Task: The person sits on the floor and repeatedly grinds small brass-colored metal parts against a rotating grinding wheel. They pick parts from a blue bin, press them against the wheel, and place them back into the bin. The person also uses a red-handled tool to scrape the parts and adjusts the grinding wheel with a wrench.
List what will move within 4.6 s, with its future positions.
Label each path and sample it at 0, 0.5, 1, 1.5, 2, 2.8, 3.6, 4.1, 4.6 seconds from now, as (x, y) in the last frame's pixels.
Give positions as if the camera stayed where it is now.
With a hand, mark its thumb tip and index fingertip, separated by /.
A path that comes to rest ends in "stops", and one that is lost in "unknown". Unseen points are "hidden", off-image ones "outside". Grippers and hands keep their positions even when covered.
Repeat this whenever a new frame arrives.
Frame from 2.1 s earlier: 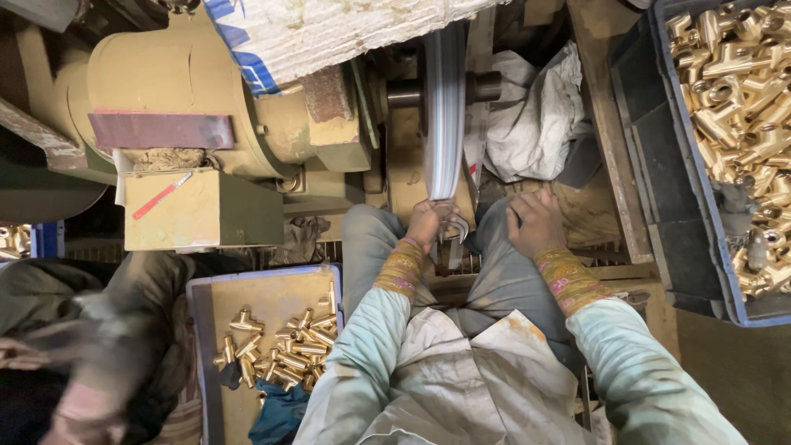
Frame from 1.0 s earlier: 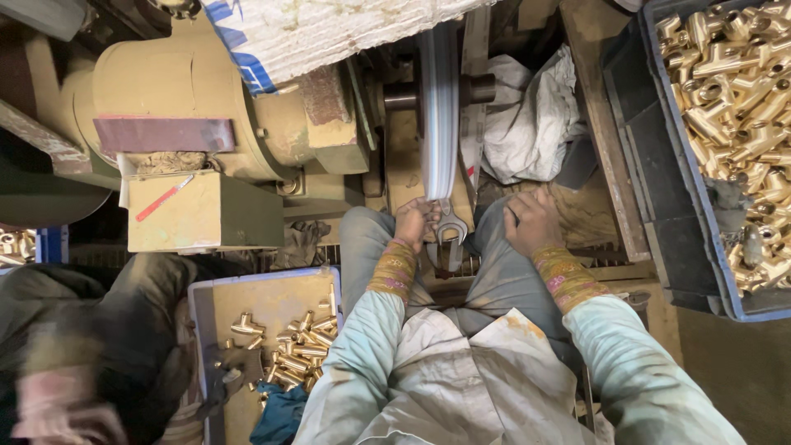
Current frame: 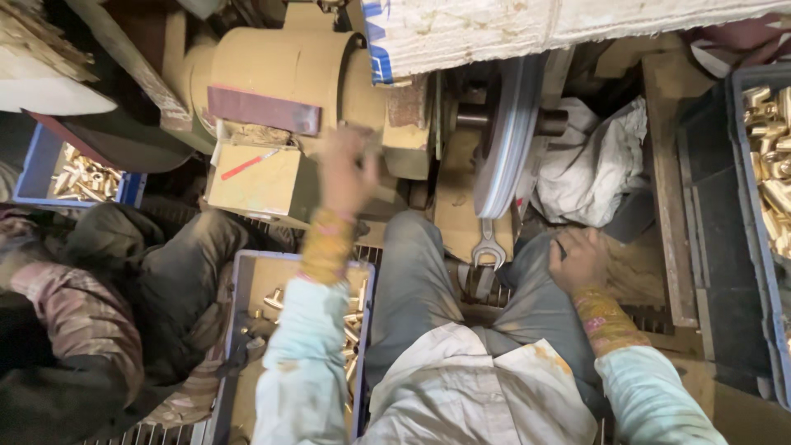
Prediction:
maroon abrasive belt strip: (263, 111) (298, 91) (482, 249) (490, 279) (488, 281) (482, 280) stops
left hand: (370, 156)/(369, 141) (316, 107)/(292, 70) (497, 247)/(478, 223) (487, 240)/(495, 239) (487, 237)/(495, 239) (482, 235)/(490, 234) (478, 234)/(486, 232) (476, 233)/(477, 236) (473, 229)/(473, 231)
right hand: (554, 244)/(556, 239) (554, 244)/(556, 238) (519, 260)/(525, 244) (499, 243)/(498, 243) (493, 233)/(496, 237) (488, 232)/(490, 230) (485, 233)/(487, 233) (487, 234)/(476, 233) (481, 231)/(472, 233)

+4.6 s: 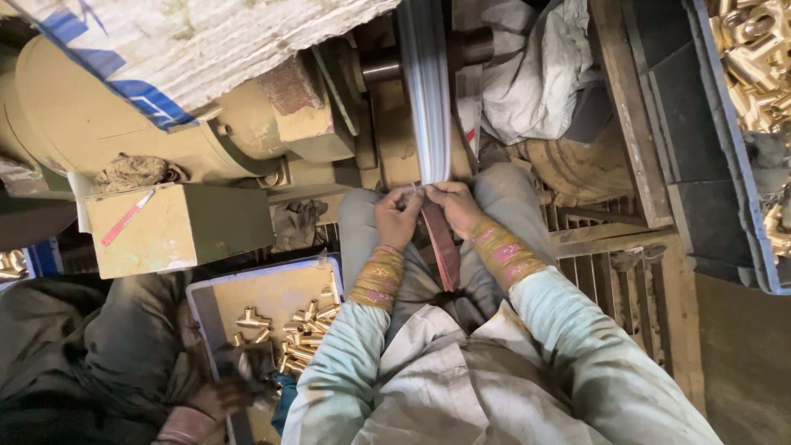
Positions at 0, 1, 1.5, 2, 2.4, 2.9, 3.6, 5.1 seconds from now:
maroon abrasive belt strip: (440, 241) (447, 241) (453, 241) (460, 239) (454, 239) (449, 240) stops
left hand: (420, 192)/(421, 192) (430, 195)/(430, 191) (438, 194)/(438, 188) (442, 193)/(450, 191) (443, 187)/(451, 188) (439, 189)/(446, 186) stops
right hand: (430, 188)/(421, 192) (437, 189)/(428, 190) (445, 187)/(435, 189) (456, 193)/(455, 192) (450, 185)/(451, 183) (444, 186)/(446, 184) stops

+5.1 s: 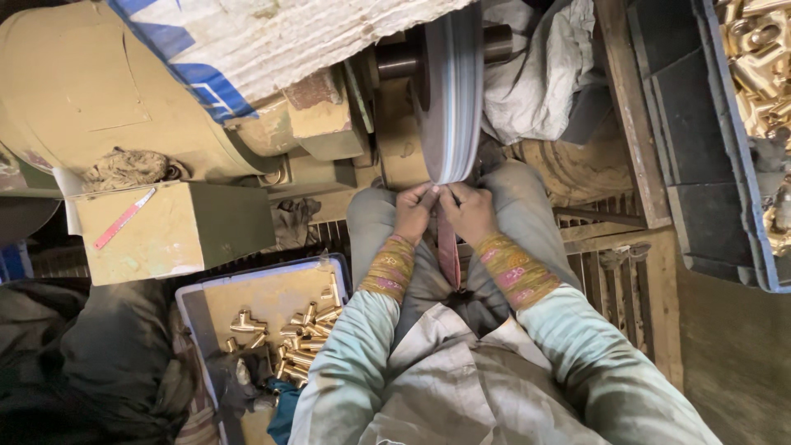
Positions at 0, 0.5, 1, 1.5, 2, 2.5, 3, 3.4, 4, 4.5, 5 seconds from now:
maroon abrasive belt strip: (447, 242) (449, 264) (456, 261) (463, 245) (472, 242) (481, 244) (449, 289) (88, 185) outside outside outside
left hand: (437, 188)/(445, 185) (433, 189)/(440, 183) (430, 193)/(435, 192) (425, 187)/(427, 188) (429, 189)/(431, 191) (436, 189)/(438, 188) (412, 210)/(409, 201) (62, 168)/(9, 156) (135, 362)/(106, 355) (275, 443)/(262, 444) (337, 311)/(337, 322)
right hand: (442, 188)/(443, 185) (443, 194)/(445, 193) (446, 189)/(434, 195) (435, 181)/(424, 190) (439, 180)/(430, 190) (449, 179)/(438, 187) (478, 213)/(467, 205) (483, 223)/(481, 212) (475, 216)/(476, 207) (474, 214)/(476, 207) (485, 222)/(491, 220)

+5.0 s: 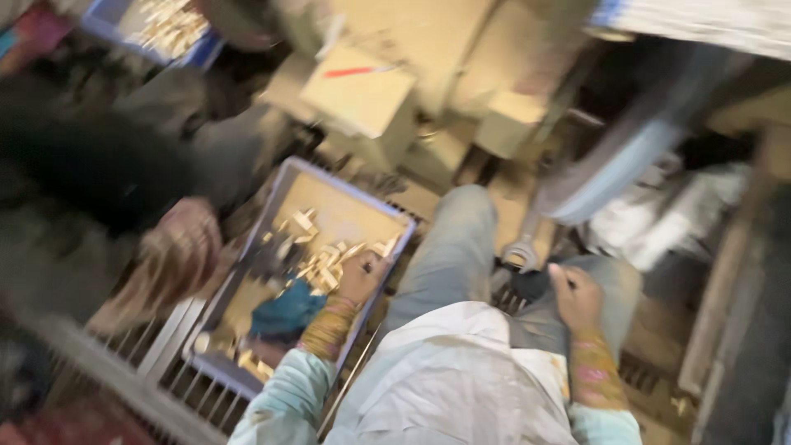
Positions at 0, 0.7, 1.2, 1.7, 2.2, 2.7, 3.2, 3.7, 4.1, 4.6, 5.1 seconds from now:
blue-grey polishing wheel: (624, 151) (607, 138) (583, 155) (583, 155) (591, 158) (592, 168) (596, 166) (603, 140) stops
left hand: (388, 263)/(380, 273) (673, 162)/(691, 101) (713, 123)/(706, 61) (707, 104)/(744, 70) (715, 109)/(740, 69) (715, 119)/(699, 83) (692, 136)/(706, 79) (596, 156)/(600, 128) (598, 159)/(602, 130) (585, 174)/(592, 144) (589, 172)/(590, 139)
right hand: (555, 268)/(558, 272) (584, 266)/(591, 265) (591, 260)/(596, 260) (592, 257)/(598, 258) (591, 261)/(596, 260) stops

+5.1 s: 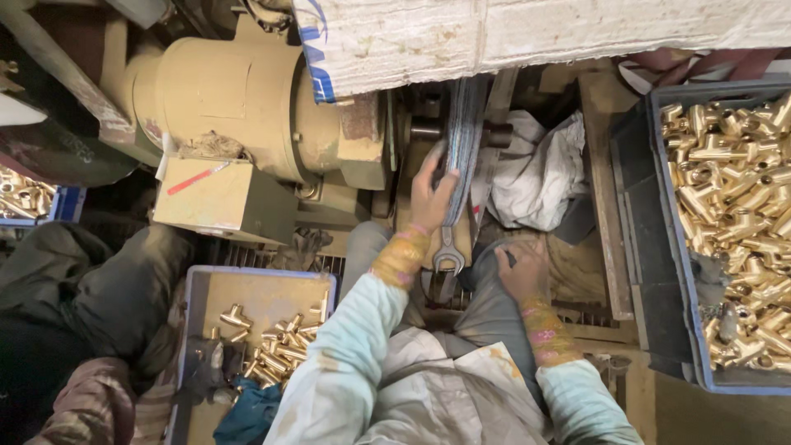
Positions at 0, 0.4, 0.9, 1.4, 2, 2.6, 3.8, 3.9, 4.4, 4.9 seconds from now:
left hand: (453, 177)/(445, 147) (451, 186)/(444, 156) (440, 214)/(444, 173) (450, 214)/(445, 178) (446, 219)/(442, 186) (451, 216)/(445, 185) (443, 216)/(440, 192) stops
right hand: (498, 250)/(503, 248) (494, 247)/(500, 244) (452, 196)/(468, 163) (458, 193)/(471, 165) (454, 191)/(468, 165) (459, 196)/(478, 166) (448, 206)/(466, 172) (448, 205)/(467, 171) (452, 197)/(469, 165) (456, 198)/(469, 168)

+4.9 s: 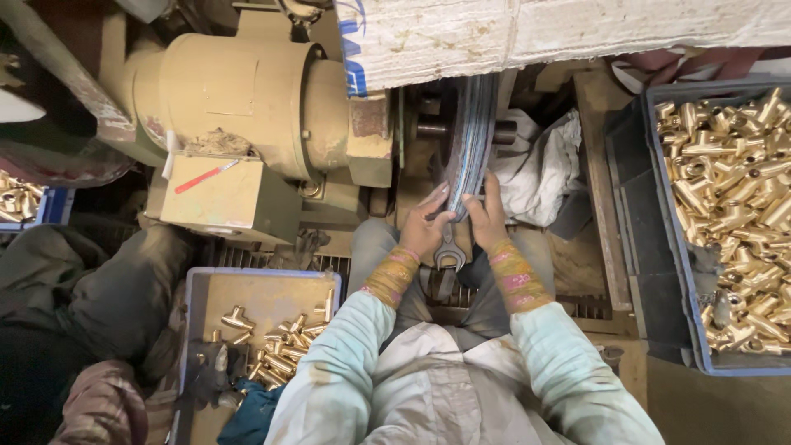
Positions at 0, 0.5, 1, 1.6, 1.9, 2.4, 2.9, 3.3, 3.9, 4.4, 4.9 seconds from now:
right hand: (466, 198)/(478, 168) (468, 196)/(488, 164) (462, 199)/(484, 166) (456, 204)/(473, 174) (461, 206)/(477, 180) (458, 211)/(472, 188) (460, 206)/(473, 184) (460, 203)/(473, 181) (469, 203)/(472, 185) (469, 196)/(482, 172) (469, 187)/(480, 163)

